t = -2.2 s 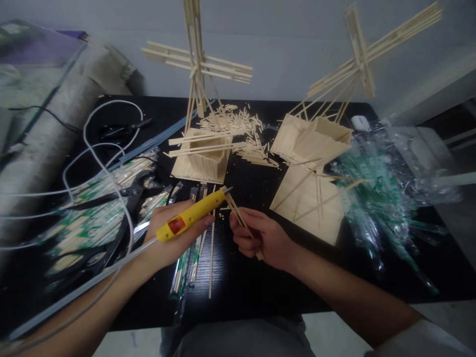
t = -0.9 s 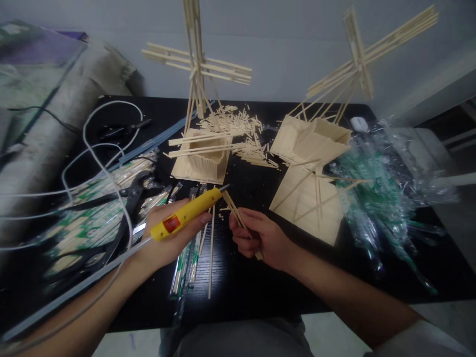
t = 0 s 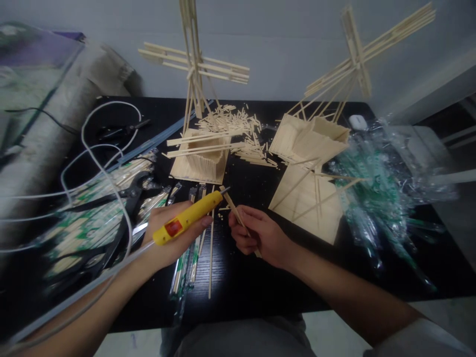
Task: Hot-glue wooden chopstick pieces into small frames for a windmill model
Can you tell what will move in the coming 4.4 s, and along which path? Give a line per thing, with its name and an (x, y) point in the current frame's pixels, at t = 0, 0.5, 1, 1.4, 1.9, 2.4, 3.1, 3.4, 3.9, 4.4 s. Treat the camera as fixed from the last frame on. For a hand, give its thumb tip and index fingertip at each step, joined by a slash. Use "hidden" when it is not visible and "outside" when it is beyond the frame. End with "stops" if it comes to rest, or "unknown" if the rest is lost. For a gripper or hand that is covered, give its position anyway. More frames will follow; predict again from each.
yellow hot glue gun: (187, 218) (178, 215) (192, 226) (191, 226) (191, 224) (188, 221) (172, 201) (171, 203) (173, 201) (175, 202)
left hand: (211, 219)/(197, 233) (202, 211)/(194, 223) (211, 224)/(194, 233) (211, 223)/(195, 233) (213, 222)/(198, 231) (213, 221)/(195, 230) (212, 213)/(189, 211) (213, 214)/(186, 212) (210, 210)/(189, 211) (210, 211)/(190, 212)
right hand: (234, 210)/(233, 225) (234, 211)/(232, 224) (237, 206)/(234, 219) (237, 206)/(235, 221) (240, 203)/(234, 220) (239, 202)/(234, 218) (236, 204)/(235, 218) stops

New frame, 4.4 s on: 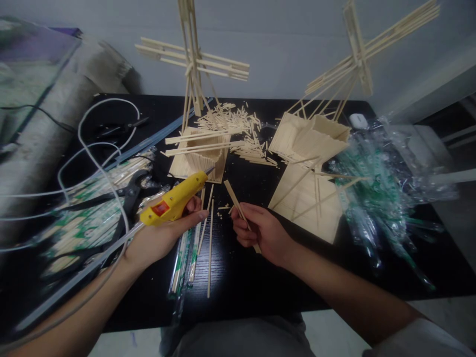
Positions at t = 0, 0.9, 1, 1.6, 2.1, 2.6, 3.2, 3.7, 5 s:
yellow hot glue gun: (173, 200) (174, 202) (175, 202) (176, 208) (182, 205) (194, 214) (160, 204) (195, 217) (189, 214)
left hand: (209, 210)/(189, 211) (210, 214)/(192, 214) (209, 214)/(192, 213) (213, 221)/(196, 222) (207, 208)/(203, 206) (217, 217)/(200, 225) (186, 203)/(187, 208) (213, 217)/(201, 223) (209, 214)/(202, 214)

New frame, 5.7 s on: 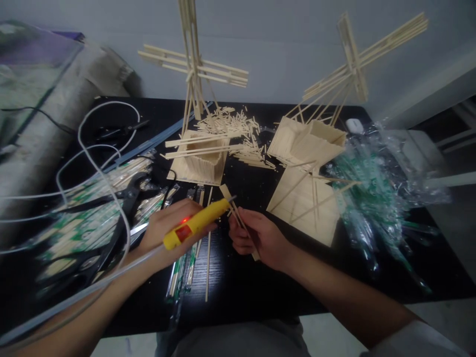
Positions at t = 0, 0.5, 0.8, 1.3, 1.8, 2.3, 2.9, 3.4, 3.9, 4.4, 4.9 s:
yellow hot glue gun: (196, 223) (162, 192) (159, 193) (153, 188) (130, 184) (127, 181) (128, 183) (141, 192) (141, 188) (139, 187) (152, 196)
narrow glued chopstick frame: (239, 221) (223, 220) (216, 224) (220, 215) (202, 151) (192, 144) (208, 157) (217, 163) (208, 157) (201, 148) (201, 148)
left hand: (209, 218)/(202, 219) (194, 195)/(190, 194) (190, 193)/(187, 201) (179, 187)/(182, 196) (155, 175)/(164, 190) (151, 172)/(160, 187) (158, 176)/(164, 191) (170, 184)/(173, 196) (167, 182)/(171, 195) (166, 183)/(170, 193) (191, 199)/(184, 201)
right hand: (235, 207)/(235, 229) (221, 226)/(214, 227) (215, 233)/(214, 236) (220, 221)/(221, 227) (209, 172)/(226, 168) (195, 154)/(209, 154) (226, 176)/(237, 165) (247, 216)/(257, 199) (211, 191)/(214, 192) (221, 174)/(231, 199) (313, 213)/(315, 217)

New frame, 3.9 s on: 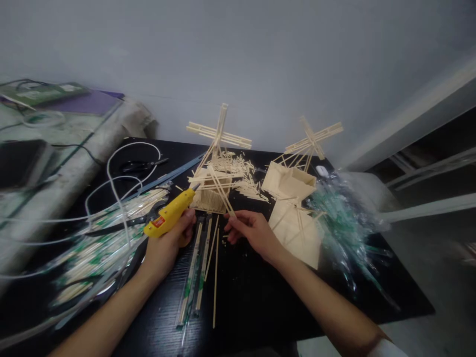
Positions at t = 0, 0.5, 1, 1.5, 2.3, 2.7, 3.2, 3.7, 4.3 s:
yellow hot glue gun: (170, 214) (169, 213) (178, 221) (182, 221) (183, 221) (181, 221) (184, 231) (185, 235) (188, 233)
narrow glued chopstick frame: (300, 222) (300, 222) (300, 222) (307, 225) (257, 249) (250, 236) (254, 236) (251, 242) (245, 242)
left hand: (192, 210)/(190, 221) (192, 210)/(190, 220) (209, 224)/(199, 226) (212, 227)/(199, 232) (211, 228)/(202, 230) (210, 228)/(198, 233) (209, 233)/(198, 241) (209, 241)/(199, 242) (213, 241)/(200, 243)
right hand: (226, 217)/(223, 219) (234, 205)/(238, 225) (300, 238)/(302, 242) (308, 239)/(310, 229) (250, 254)/(241, 258) (242, 235)/(229, 253) (240, 237)/(232, 242) (237, 250)/(235, 252) (236, 259)/(231, 259)

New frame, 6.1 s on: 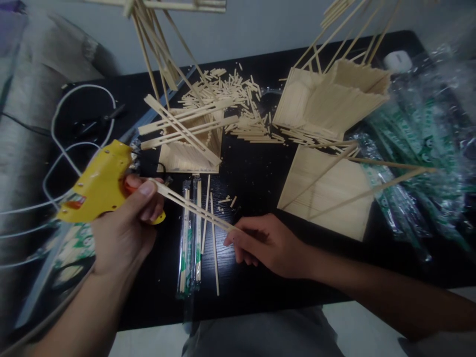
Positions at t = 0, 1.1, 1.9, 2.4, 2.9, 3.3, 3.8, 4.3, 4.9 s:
yellow hot glue gun: (100, 183) (120, 194) (134, 191) (138, 195) (143, 190) (132, 185) (121, 190) (118, 188) (126, 185)
narrow glued chopstick frame: (198, 210) (223, 224) (213, 240) (213, 230) (219, 227) (231, 242) stops
single wooden chopstick: (206, 214) (206, 214) (206, 214) (206, 214) (206, 214) (206, 214) (214, 207) (211, 218) (206, 220)
single wooden chopstick: (215, 244) (215, 244) (215, 244) (215, 244) (215, 244) (235, 255) (230, 256) stops
left hand: (169, 186)/(139, 187) (169, 193)/(163, 205) (175, 190)/(172, 199) (163, 187)/(179, 200) (165, 186)/(178, 197) (147, 177)/(172, 187) (138, 179)/(167, 193) (137, 176)/(164, 192) (141, 176)/(168, 189)
right hand: (226, 236)/(233, 255) (227, 242)/(227, 240) (236, 237)/(219, 242) (226, 245)/(211, 253) (223, 229)/(209, 233) (211, 229)/(208, 230) (211, 222)/(205, 226) (208, 238)/(207, 232) (216, 237)/(206, 243)

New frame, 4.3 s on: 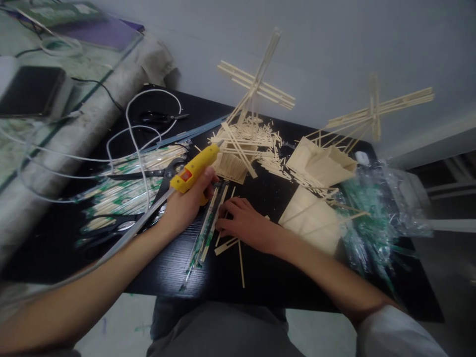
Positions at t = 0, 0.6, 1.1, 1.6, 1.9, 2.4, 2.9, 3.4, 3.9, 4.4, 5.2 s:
yellow hot glue gun: (194, 169) (195, 168) (194, 166) (194, 170) (210, 182) (178, 153) (158, 153) (179, 121) (187, 122) (181, 139) (235, 145)
narrow glued chopstick frame: (239, 150) (239, 150) (239, 150) (239, 150) (239, 150) (239, 150) (239, 150) (245, 157) (241, 147) (241, 200) (245, 232)
pair of glued chopstick frames: (238, 148) (238, 148) (238, 148) (238, 148) (238, 148) (238, 148) (238, 148) (249, 149) (241, 147) (240, 204) (245, 245)
single wooden chopstick: (225, 216) (225, 215) (226, 212) (256, 208) (265, 214) (270, 228) (277, 212) (275, 169) (274, 160) (290, 204) (294, 241)
left hand: (214, 166)/(215, 182) (213, 167)/(215, 181) (212, 164)/(214, 180) (217, 175)/(209, 184) (219, 192)/(210, 185) (192, 165)/(179, 169) (169, 149)/(156, 174) (204, 131)/(197, 132) (212, 128)/(205, 131) (202, 146)/(194, 154) (239, 147)/(231, 142)
right hand: (217, 232)/(217, 227) (227, 232)/(218, 234) (227, 219)/(212, 226) (256, 212)/(245, 205) (262, 210)/(250, 214) (260, 215)/(251, 218) (260, 197)/(263, 203) (251, 164)/(266, 159) (263, 137)/(264, 143) (273, 184)/(268, 195) (291, 227)/(273, 233)

